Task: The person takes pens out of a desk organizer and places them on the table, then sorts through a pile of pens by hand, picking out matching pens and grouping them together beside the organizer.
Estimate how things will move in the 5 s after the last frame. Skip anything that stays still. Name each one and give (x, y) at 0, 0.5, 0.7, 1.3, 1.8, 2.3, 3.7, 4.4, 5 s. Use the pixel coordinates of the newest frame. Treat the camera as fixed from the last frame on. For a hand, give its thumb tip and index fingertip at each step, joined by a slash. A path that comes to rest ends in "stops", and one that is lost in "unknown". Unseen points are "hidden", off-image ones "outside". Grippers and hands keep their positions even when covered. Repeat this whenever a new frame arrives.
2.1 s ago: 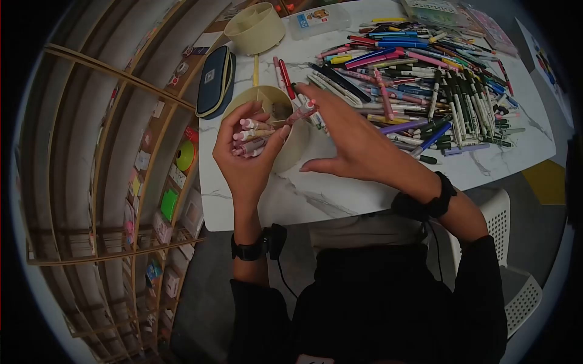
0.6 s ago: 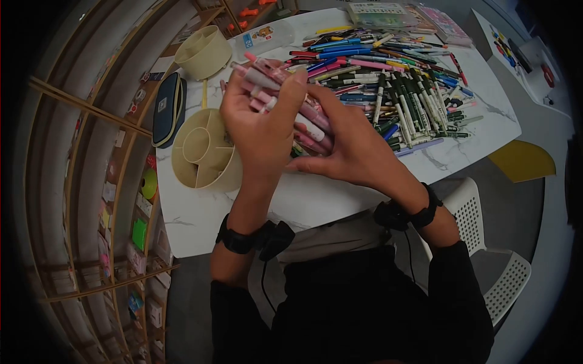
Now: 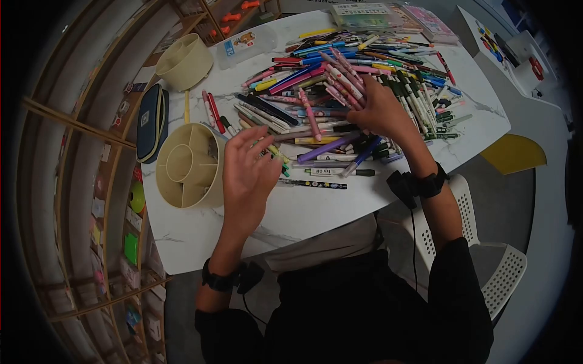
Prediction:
bunch of pink pens: (344, 82) (333, 90) (324, 99) (326, 110) stops
translucent dusty pink pen: hidden hidden hidden hidden hidden (334, 79) (164, 174) (179, 189) (190, 199)
left hand: (279, 161)/(255, 128) (262, 203)/(249, 189) (294, 191)/(285, 184) (283, 181)/(281, 181) (285, 172)/(288, 171) (276, 192)/(264, 156) (326, 231)/(327, 199) (321, 239)/(327, 209) (341, 214)/(336, 211)
right hand: (349, 114)/(360, 93) (334, 120)/(348, 82) (324, 115)/(333, 87) (296, 169)/(297, 161) (299, 162)/(300, 153) (332, 95)/(337, 86) (167, 196)/(109, 179) (193, 199)/(147, 210) (272, 96)/(272, 83)

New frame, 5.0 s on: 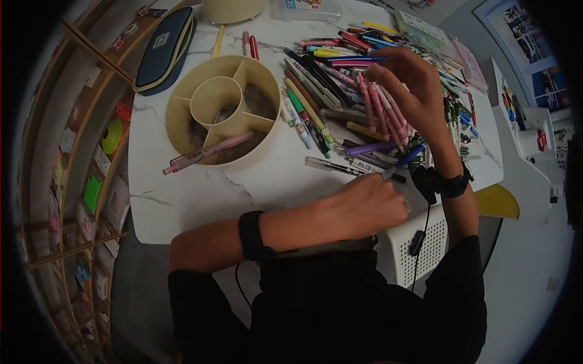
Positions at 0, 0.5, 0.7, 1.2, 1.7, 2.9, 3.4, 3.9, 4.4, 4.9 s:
white and pink patterned pen: hidden hidden hidden (394, 78) (435, 56) (222, 159) stops
yellow and pink pen: hidden hidden hidden hidden hidden hidden (395, 79) (420, 78) (413, 31) (210, 148)
left hand: (381, 214)/(378, 210) (371, 180)/(367, 166) (366, 183)/(369, 162) (356, 168)/(363, 161) (358, 171)/(363, 166) (352, 202)/(354, 192) stops
right hand: (374, 72)/(373, 59) (374, 96)/(382, 85) (381, 99)/(391, 98) (385, 95)/(391, 100) (448, 52)/(444, 42) (253, 119)/(210, 90) (393, 92)/(400, 94) (425, 67)/(421, 61) (427, 8)/outside (220, 146)/(160, 159)

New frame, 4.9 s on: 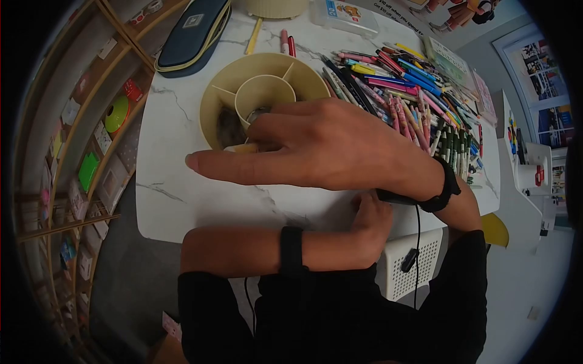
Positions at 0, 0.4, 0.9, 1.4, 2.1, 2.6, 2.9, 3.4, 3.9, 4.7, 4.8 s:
bright pink cartoon pen: hidden hidden hidden (398, 109) (502, 92) (428, 102) (362, 116) (256, 150) stops
yellow and pink cartoon pen: hidden hidden hidden hidden hidden hidden hidden hidden (419, 110) (504, 50) (411, 60)
right hand: (276, 155)/(209, 161) (264, 154)/(210, 146) (411, 120)/(419, 115) (407, 125)/(408, 98) (518, 105)/(522, 84) (286, 160)/(232, 148) (273, 161)/(207, 161) (427, 96)/(428, 75) (422, 125)/(422, 105) (521, 67)/(515, 29) (454, 74)/outside

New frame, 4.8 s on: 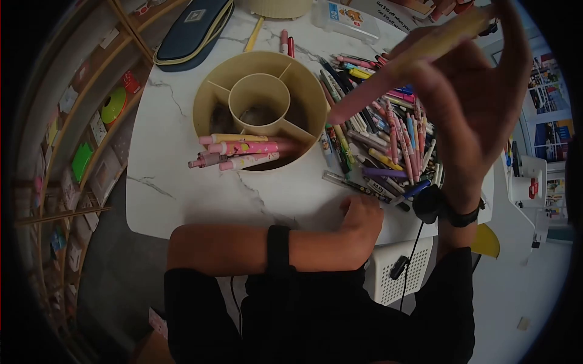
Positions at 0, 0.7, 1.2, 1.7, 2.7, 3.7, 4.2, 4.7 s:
yellow and pink cartoon pen: (410, 64) (286, 135) (238, 170) stops
pink patterned pen: hidden hidden hidden (402, 112) (263, 136) (240, 137) stops
pale pink pen with barcode: hidden hidden hidden hidden hidden hidden (397, 138) (458, 120)
right hand: (453, 79)/outside (268, 161)/(199, 161) (404, 109)/(410, 90) (411, 109)/(418, 84) (289, 168)/(241, 140) (390, 97)/(393, 62) (399, 136)/(410, 133) (472, 113)/(467, 106)

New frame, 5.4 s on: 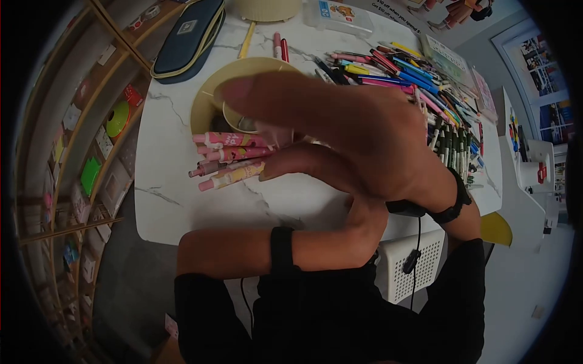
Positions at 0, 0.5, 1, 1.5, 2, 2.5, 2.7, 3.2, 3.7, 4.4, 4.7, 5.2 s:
pale pink pen with barcode: (273, 132) (215, 150) (234, 164) stops
white and pink cartoon pen: hidden hidden hidden (419, 110) (462, 84) (396, 97) (356, 108) (241, 149) stops
blue and pink cartoon pen: (414, 129) (414, 129) (414, 129) (414, 129) (414, 129) (414, 129) (414, 129) (414, 129) (414, 131) (434, 107) (342, 76) (269, 114)
right hand: (286, 156)/(241, 91) (254, 161)/(189, 161) (409, 126)/(415, 121) (424, 113)/(425, 108) (473, 81)/(462, 66) (271, 162)/(215, 143) (251, 150)/(193, 152) (302, 121)/(253, 98) (409, 125)/(418, 121) (446, 98)/(439, 84) (380, 74)/(398, 6) (263, 129)/(197, 108)

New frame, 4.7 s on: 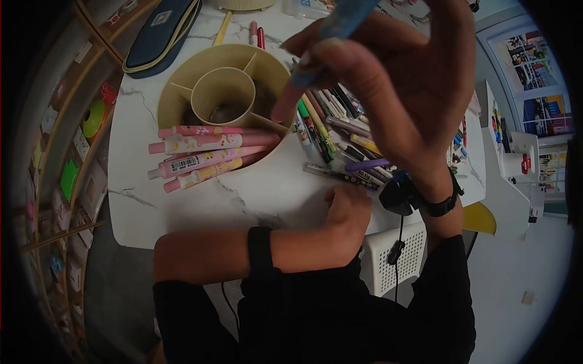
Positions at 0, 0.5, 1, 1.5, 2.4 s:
blue and pink cartoon pen: (323, 50) (241, 99) (202, 130) stops
pale yellow and pink pen: hidden hidden hidden (400, 122) (388, 66)
right hand: (368, 51)/outside (232, 120)/(156, 98) (313, 79)/(308, 37) (396, 116)/(404, 118) (427, 50)/outside

